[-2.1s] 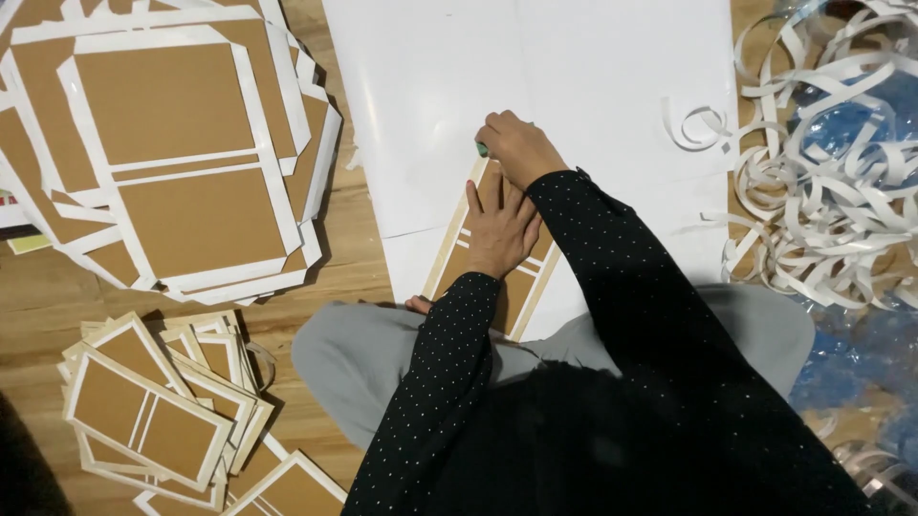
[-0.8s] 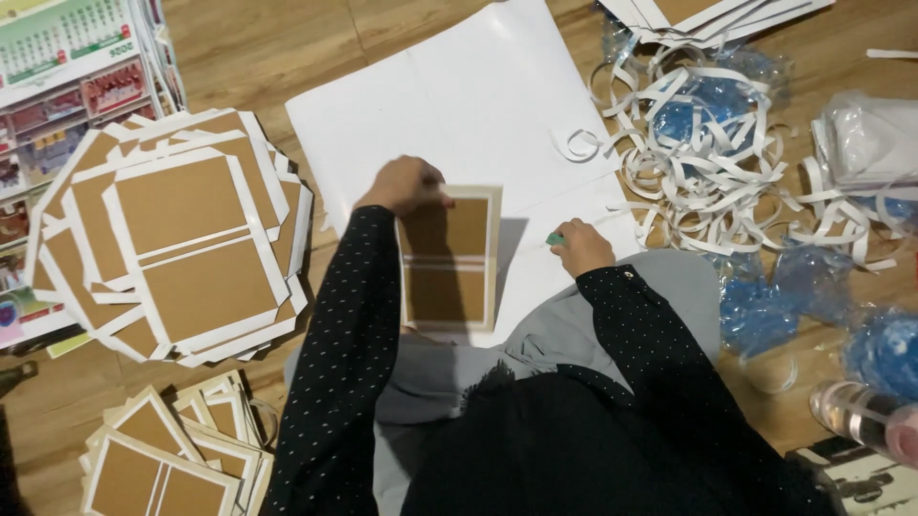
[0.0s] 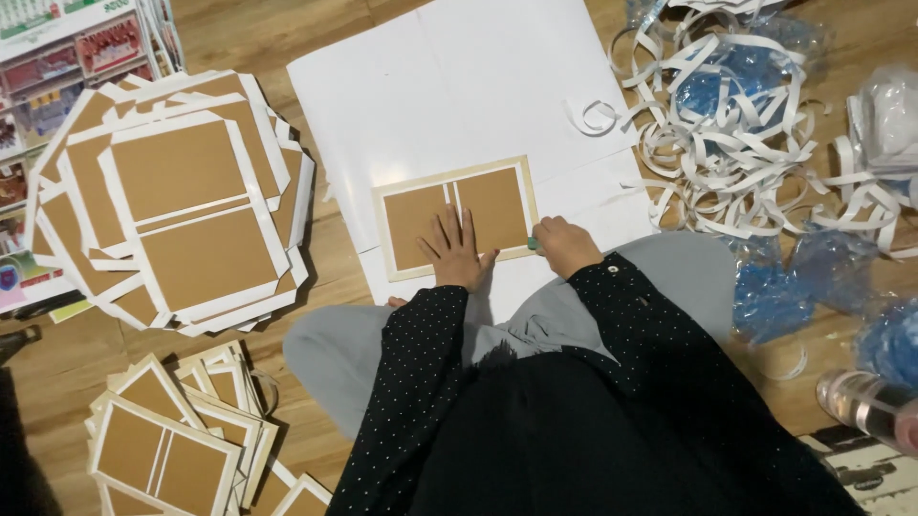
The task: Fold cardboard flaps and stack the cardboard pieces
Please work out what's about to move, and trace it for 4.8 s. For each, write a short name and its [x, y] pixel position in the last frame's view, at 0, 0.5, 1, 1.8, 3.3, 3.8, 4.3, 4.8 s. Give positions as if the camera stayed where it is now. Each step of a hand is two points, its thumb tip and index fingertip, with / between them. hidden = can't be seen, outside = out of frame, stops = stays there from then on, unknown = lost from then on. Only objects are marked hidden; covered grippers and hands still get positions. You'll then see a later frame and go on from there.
brown cardboard cover with folded cream edges: [456, 215] [456, 217] [452, 211] [464, 210] [153, 453] stops
brown cardboard cover with white flaps: [194, 215] [194, 215] [194, 215] [194, 215] [172, 207] [284, 118] [475, 154] [501, 215]
small green creasing tool: [534, 244] [517, 157] [541, 243] [607, 216] [607, 216] [521, 222] [590, 210] [662, 197]
left hand: [497, 249]/[467, 211] [495, 243]/[465, 206] [495, 239]/[464, 204] [407, 220]/[384, 209] [247, 265]/[243, 264] [227, 194]/[223, 188] [391, 218]/[391, 215] [455, 300]/[455, 279]
right hand: [540, 249]/[537, 236] [521, 161]/[525, 150] [543, 252]/[544, 239] [555, 237]/[550, 229] [541, 229]/[540, 226] [530, 235]/[520, 212] [564, 197]/[556, 178] [601, 166]/[602, 193]

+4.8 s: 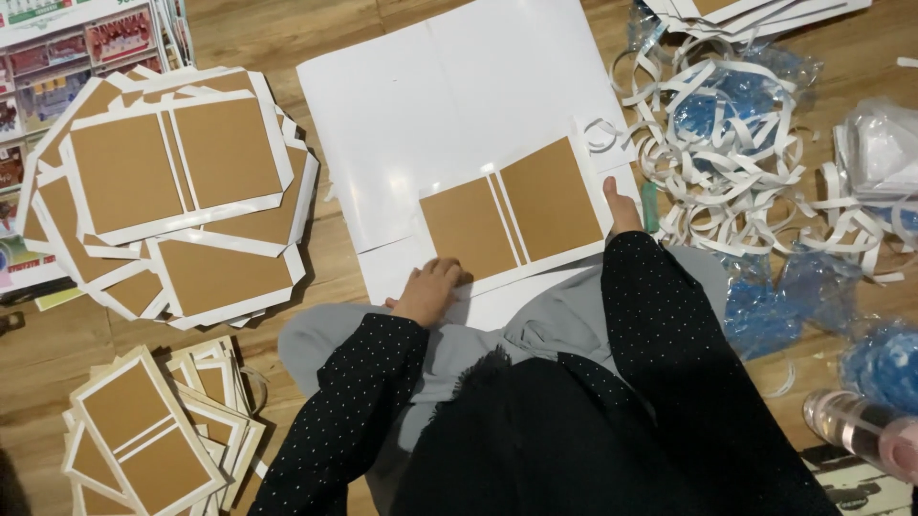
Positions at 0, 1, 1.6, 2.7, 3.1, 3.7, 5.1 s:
brown cardboard cover with white flaps: [506, 218] [492, 237] [490, 238] [503, 251] [498, 257] [502, 255] [489, 239]
white tape backing strip: hidden hidden hidden [583, 164] [588, 143] stops
left hand: [458, 298]/[459, 277] [417, 225]/[405, 201] [416, 225]/[389, 187] [415, 238]/[425, 211] [455, 233]/[454, 206] [463, 225]/[481, 203] [462, 218]/[466, 192]
right hand: [604, 175]/[602, 202] [467, 212]/[463, 206] [416, 200]/[422, 208] [569, 199]/[564, 162] [521, 229]/[510, 193] [524, 218]/[510, 200] [517, 213]/[508, 187]

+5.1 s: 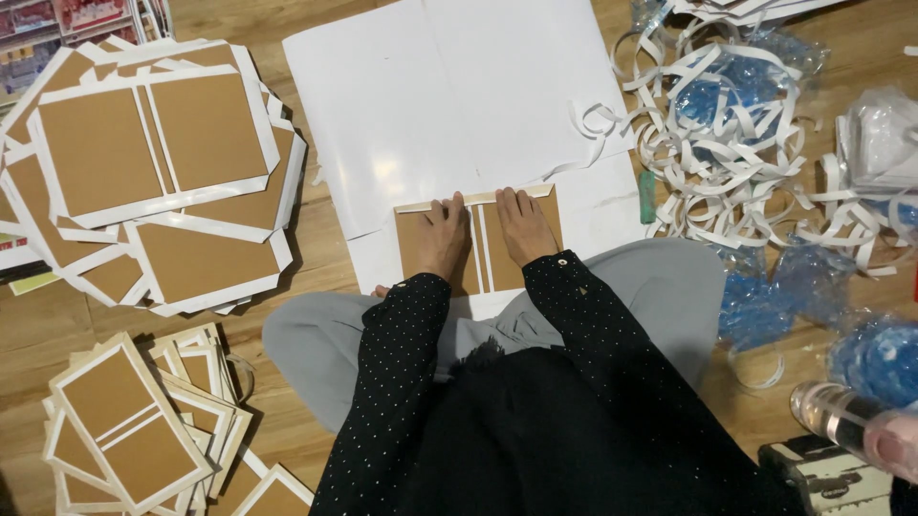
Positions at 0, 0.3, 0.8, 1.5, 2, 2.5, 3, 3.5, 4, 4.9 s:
brown cardboard cover with white flaps: [479, 247] [476, 249] [471, 250] [477, 240] [476, 243] [479, 240] [481, 243] [478, 250] [464, 174] [442, 163]
small green creasing tool: [647, 196] [647, 196] [647, 196] [647, 196] [647, 196] [647, 196] [647, 196] [647, 196] [647, 196] [645, 176]
left hand: [453, 225]/[457, 198] [432, 232]/[424, 204] [426, 232]/[387, 217] [479, 237]/[482, 203] [475, 235]/[474, 200] [468, 230]/[466, 197] [456, 244]/[433, 207] [440, 250]/[417, 207] [427, 202]/[381, 173] [486, 238]/[521, 209]
right hand: [509, 222]/[499, 194] [512, 224]/[508, 194] [509, 226]/[540, 191] [496, 232]/[484, 200] [496, 228]/[480, 197] [495, 232]/[479, 199] [520, 214]/[516, 189] [538, 187]/[553, 194] [556, 157]/[546, 155] [642, 192]/[662, 180]

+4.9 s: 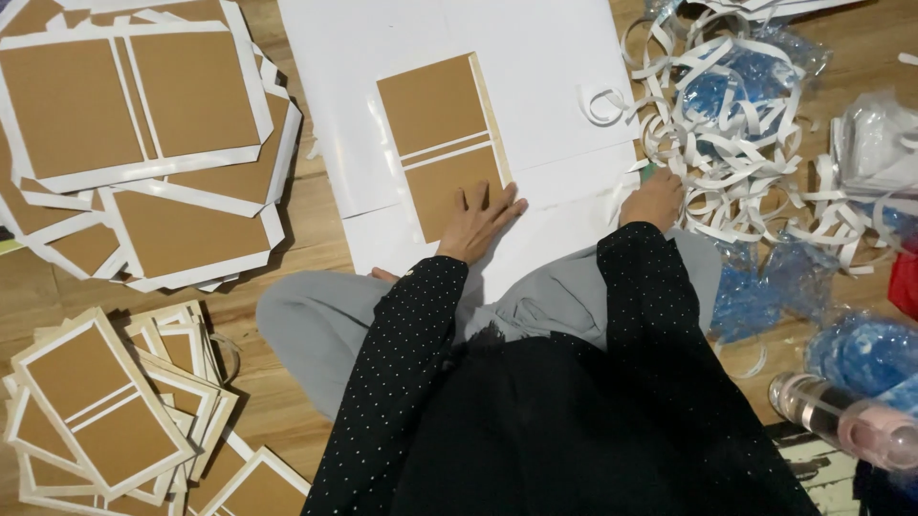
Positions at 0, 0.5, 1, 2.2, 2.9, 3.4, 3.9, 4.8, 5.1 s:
brown cardboard cover with white flaps: [445, 149] [441, 151] [454, 150] [459, 161] [489, 186] [500, 215] [497, 226] [503, 231] [498, 245]
small green creasing tool: [647, 173] [571, 176] [491, 119] [625, 200] stops
white tape backing strip: hidden hidden hidden hidden hidden [408, 207] [401, 219] [836, 192] hidden
left hand: [486, 229]/[523, 201] [490, 215]/[503, 201] [499, 227]/[469, 171] [459, 241]/[415, 225] [401, 197]/[398, 186] [419, 205]/[417, 196] [428, 210]/[421, 197] [410, 215]/[413, 202] [410, 219]/[414, 202]
right hand: [641, 189]/[661, 178] [568, 194]/[576, 179] [502, 129]/[503, 117] [525, 206]/[535, 196] [485, 290]/[488, 301] [425, 207]/[425, 205] [411, 205]/[418, 213] [871, 202]/[868, 190] [535, 208]/[523, 162]

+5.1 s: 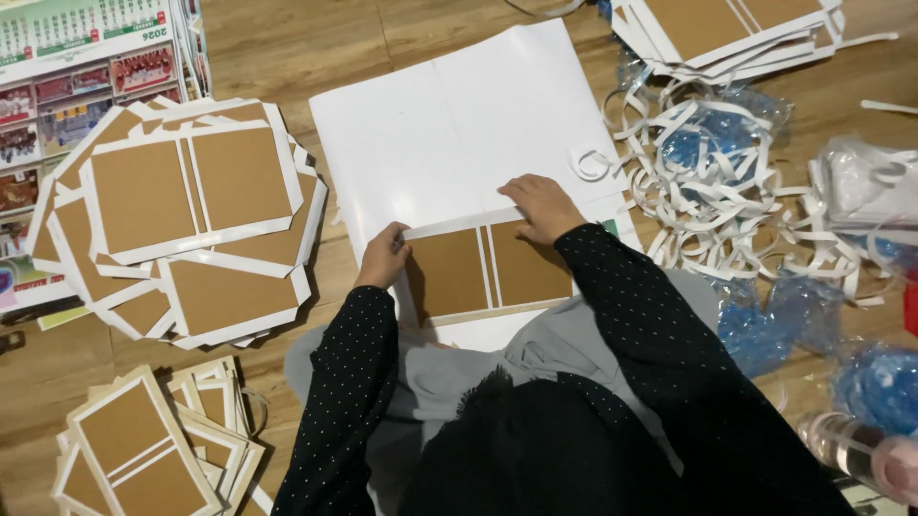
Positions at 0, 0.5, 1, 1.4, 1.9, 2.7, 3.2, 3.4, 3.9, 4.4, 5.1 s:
brown cardboard cover with white flaps: [486, 267] [483, 272] [483, 268] [487, 249] [484, 245] [475, 251] [473, 249] [470, 251] [470, 252] [471, 246] [441, 193]
left hand: [407, 248]/[410, 233] [457, 252]/[460, 225] [450, 246]/[469, 225] [461, 234]/[480, 208] [462, 227]/[472, 201] [412, 262]/[405, 222] [465, 246]/[462, 214] [441, 243]/[432, 220] [405, 259]/[395, 227] [423, 249]/[385, 214] [428, 220]/[404, 205]
right hand: [517, 231]/[502, 191] [506, 245]/[492, 220] [500, 226]/[491, 220] [503, 218]/[498, 212] [507, 226]/[502, 198] [546, 221]/[547, 199] [485, 239]/[475, 213] [509, 232]/[501, 206] [537, 210]/[529, 201] [544, 208]/[540, 206] [579, 215]/[596, 199]

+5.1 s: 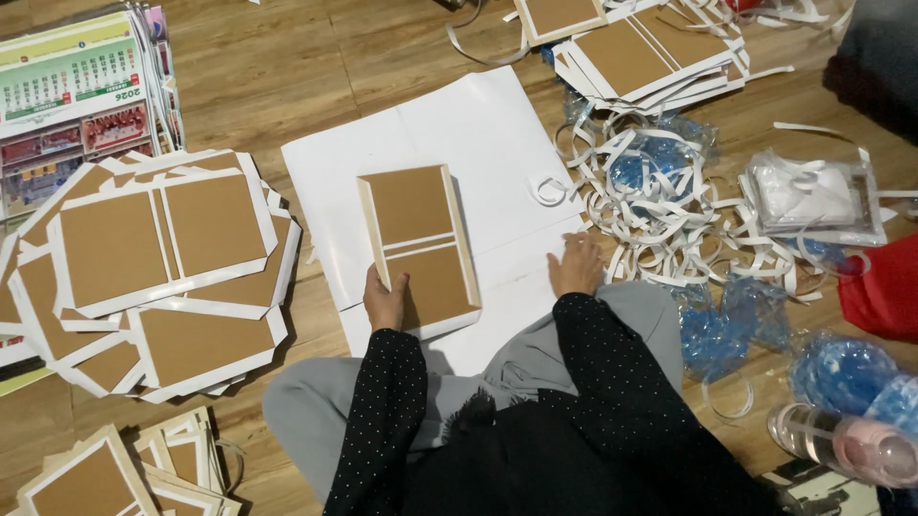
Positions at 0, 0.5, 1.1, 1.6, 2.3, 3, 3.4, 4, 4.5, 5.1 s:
brown cardboard cover with white flaps: [419, 245] [419, 246] [420, 245] [420, 243] [414, 249] [427, 239] [432, 237] [446, 238] [454, 229] [426, 222]
small green creasing tool: hidden [568, 242] [463, 250] [456, 190] [511, 230] [577, 278] stops
left hand: [408, 272]/[383, 260] [445, 302]/[423, 263] [448, 305]/[424, 258] [453, 305]/[423, 253] [399, 300]/[370, 303] [435, 310]/[430, 303] [439, 308]/[434, 303] [450, 308]/[445, 307] [450, 302]/[445, 297] [446, 292]/[448, 297]
right hand: [551, 257]/[565, 242] [571, 246]/[576, 241] [466, 249]/[465, 244] [458, 186]/[456, 182] [526, 283]/[522, 266] [491, 299]/[492, 284] [459, 322]/[455, 320] [456, 322]/[457, 322] [451, 315]/[452, 313] [489, 290]/[500, 275]

